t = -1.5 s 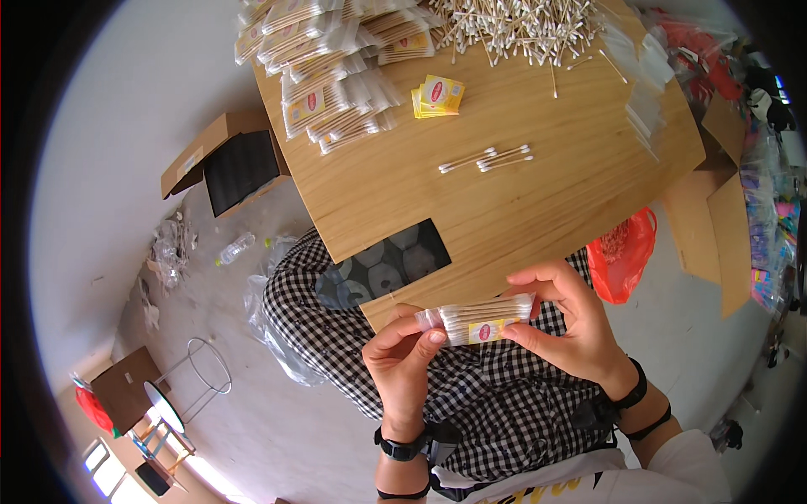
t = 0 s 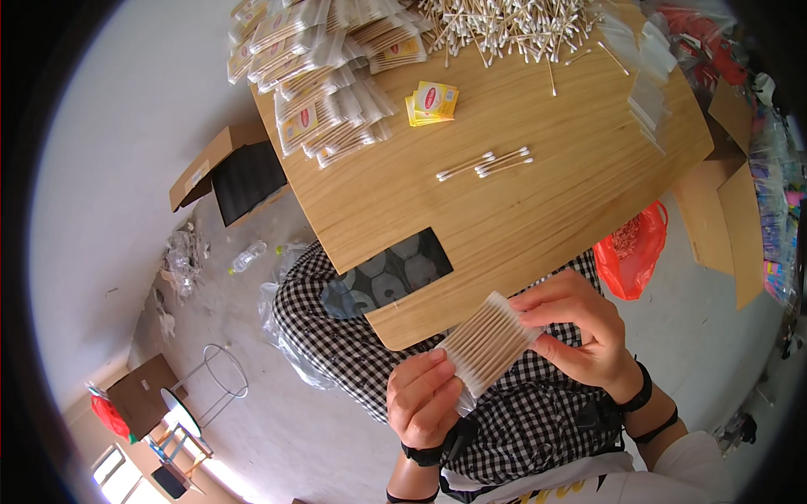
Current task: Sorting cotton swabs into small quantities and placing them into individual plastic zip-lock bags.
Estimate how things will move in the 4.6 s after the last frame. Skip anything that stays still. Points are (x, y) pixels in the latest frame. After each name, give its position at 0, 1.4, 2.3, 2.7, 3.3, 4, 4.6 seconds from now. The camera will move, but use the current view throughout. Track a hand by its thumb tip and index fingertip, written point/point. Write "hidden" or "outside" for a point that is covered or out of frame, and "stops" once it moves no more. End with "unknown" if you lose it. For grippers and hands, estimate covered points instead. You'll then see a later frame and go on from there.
clear zip-lock bag of cotton swabs with yellow label: (485, 346) (489, 346) (493, 336) (495, 325) (500, 317) (499, 322) (481, 324)
left hand: (459, 374)/(451, 379) (455, 365)/(442, 375) (456, 358)/(449, 359) (459, 345)/(457, 348) (468, 332)/(473, 331) (464, 325)/(470, 322) (437, 320)/(432, 315)
right hand: (528, 344)/(519, 328) (529, 347)/(513, 302) (527, 329)/(520, 303) (531, 320)/(534, 312) (530, 312)/(532, 304) (532, 320)/(523, 303) (530, 324)/(512, 307)

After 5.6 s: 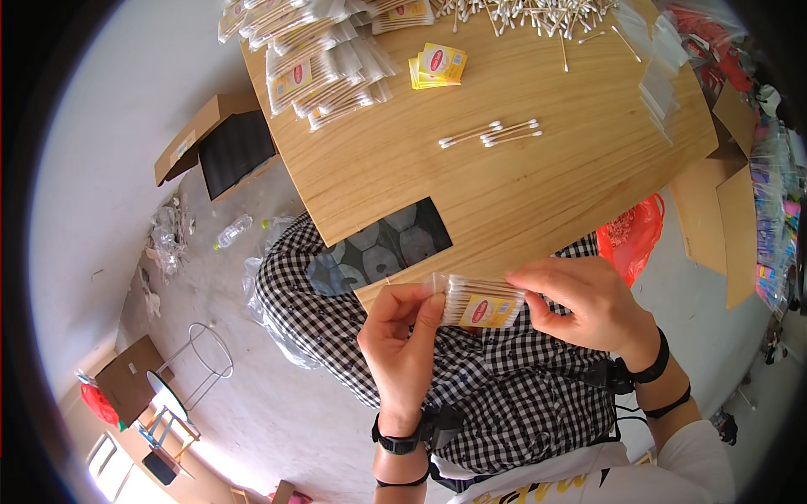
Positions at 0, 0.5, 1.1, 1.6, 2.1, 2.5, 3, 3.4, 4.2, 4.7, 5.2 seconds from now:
clear zip-lock bag of cotton swabs with yellow label: (479, 302) (477, 306) (484, 307) (474, 240) (480, 245) (488, 249) (479, 252) (493, 246) (517, 219) (521, 213) (523, 222)
left hand: (436, 300)/(430, 294) (429, 292)/(427, 285) (443, 296)/(439, 291) (474, 268)/(471, 245) (476, 263)/(469, 238) (482, 266)/(483, 252) (489, 262)/(477, 239) (485, 258)/(482, 240) (502, 242)/(495, 233) (509, 244)/(500, 234) (495, 246)/(489, 238)
right hand: (530, 301)/(516, 278) (526, 318)/(507, 282) (517, 325)/(499, 284) (503, 257)/(498, 244) (508, 237)/(506, 234) (513, 257)/(513, 254) (508, 235)/(500, 233) (517, 228)/(510, 223) (521, 168)/(516, 121) (522, 163)/(521, 117) (546, 191)/(549, 129)

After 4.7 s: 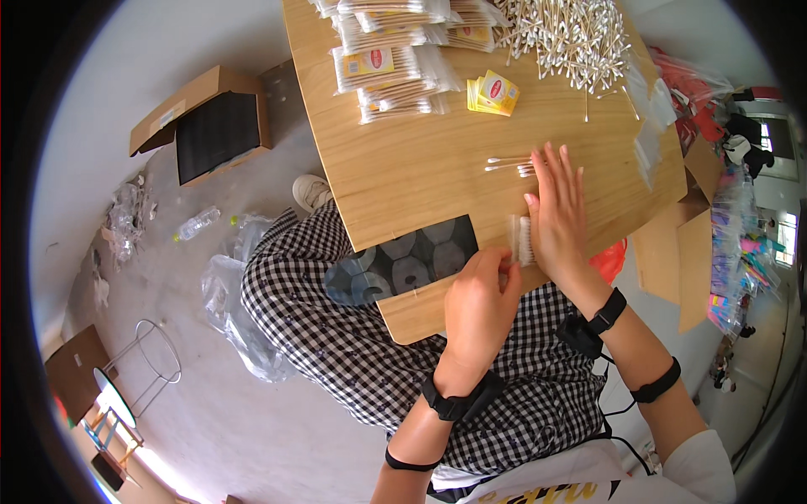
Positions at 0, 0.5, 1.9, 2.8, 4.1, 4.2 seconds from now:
clear zip-lock bag of cotton swabs with yellow label: (526, 239) (536, 248) (506, 264) (509, 274) (514, 278) (516, 281)
left hand: (514, 266)/(506, 257) (509, 267)/(505, 260) (495, 280)/(466, 238) (510, 294)/(501, 264) stops
right hand: (528, 195)/(536, 154) (563, 223)/(573, 171) (530, 261)/(520, 242) (524, 282)/(516, 258) (529, 284)/(524, 259) (529, 285)/(524, 261)

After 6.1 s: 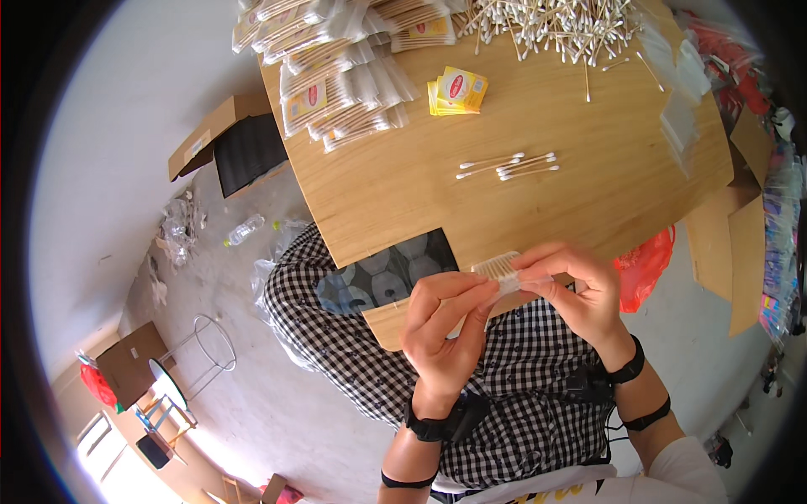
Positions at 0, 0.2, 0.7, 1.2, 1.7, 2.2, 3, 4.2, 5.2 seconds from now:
clear zip-lock bag of cotton swabs with yellow label: (498, 273) (496, 272) (497, 277) (495, 278) (492, 278) (497, 264) (525, 322) (498, 327) (510, 327)
left hand: (486, 297)/(489, 287) (484, 297)/(485, 288) (477, 299)/(478, 275) (480, 297)/(481, 272) (472, 294)/(473, 267) (484, 291)/(472, 261) (535, 343)/(502, 293) (513, 338)/(501, 308) (524, 340)/(511, 305)
right hand: (529, 284)/(526, 278) (531, 278)/(529, 274) (527, 279)/(514, 265) (521, 278)/(505, 267) (520, 268)/(500, 258) (533, 264)/(509, 252) (551, 275)/(555, 278) (520, 331)/(547, 319) (553, 301)/(549, 280)

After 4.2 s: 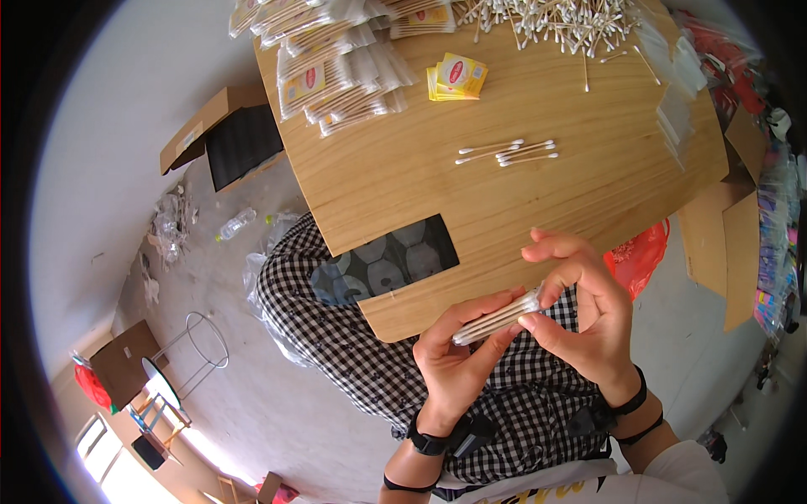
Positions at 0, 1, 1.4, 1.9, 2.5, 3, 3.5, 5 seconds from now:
clear zip-lock bag of cotton swabs with yellow label: (499, 318) (512, 318) (517, 315) (540, 322) (537, 322) (538, 324) (520, 330) (496, 273)
left hand: (515, 328)/(502, 298) (526, 330)/(512, 295) (510, 327)/(473, 291) (507, 340)/(476, 320) (499, 332)/(482, 319) (495, 340)/(478, 325) (514, 349)/(494, 305) (496, 295)/(495, 266)
right hand: (523, 321)/(550, 308) (556, 289)/(551, 269) (566, 288)/(566, 285) (587, 312)/(601, 294) (569, 336)/(589, 316) (581, 312)/(593, 301) (553, 304)/(570, 286) (518, 281)/(517, 275)

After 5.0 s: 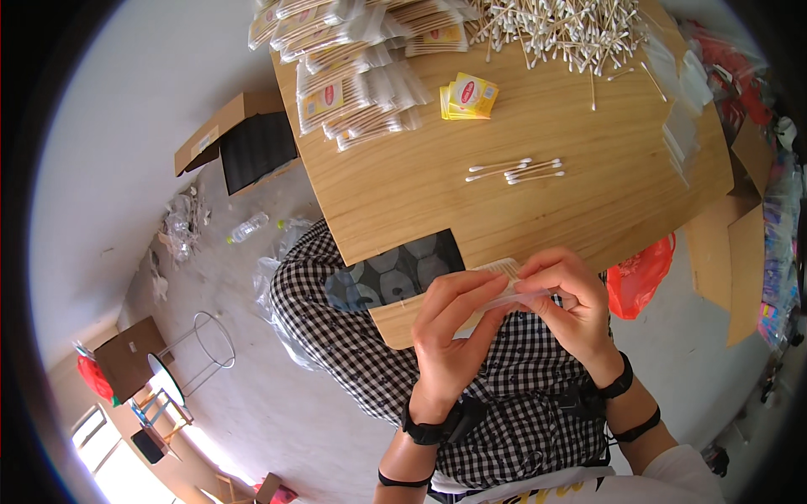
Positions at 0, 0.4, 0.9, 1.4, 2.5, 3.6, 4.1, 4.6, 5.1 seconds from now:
left hand: (501, 306)/(501, 279) (500, 304)/(499, 276) (501, 305)/(500, 277) (508, 299)/(488, 267) (504, 311)/(493, 292) (492, 306)/(494, 285) (496, 296)/(492, 286) (497, 307)/(486, 284) (504, 308)/(498, 281)
right hand: (522, 293)/(521, 287) (523, 290)/(522, 289) (524, 294)/(522, 289) (524, 289)/(520, 259) (513, 304)/(512, 283) (518, 295)/(513, 284) (522, 286)/(519, 278) (517, 295)/(509, 274) (524, 290)/(513, 262)

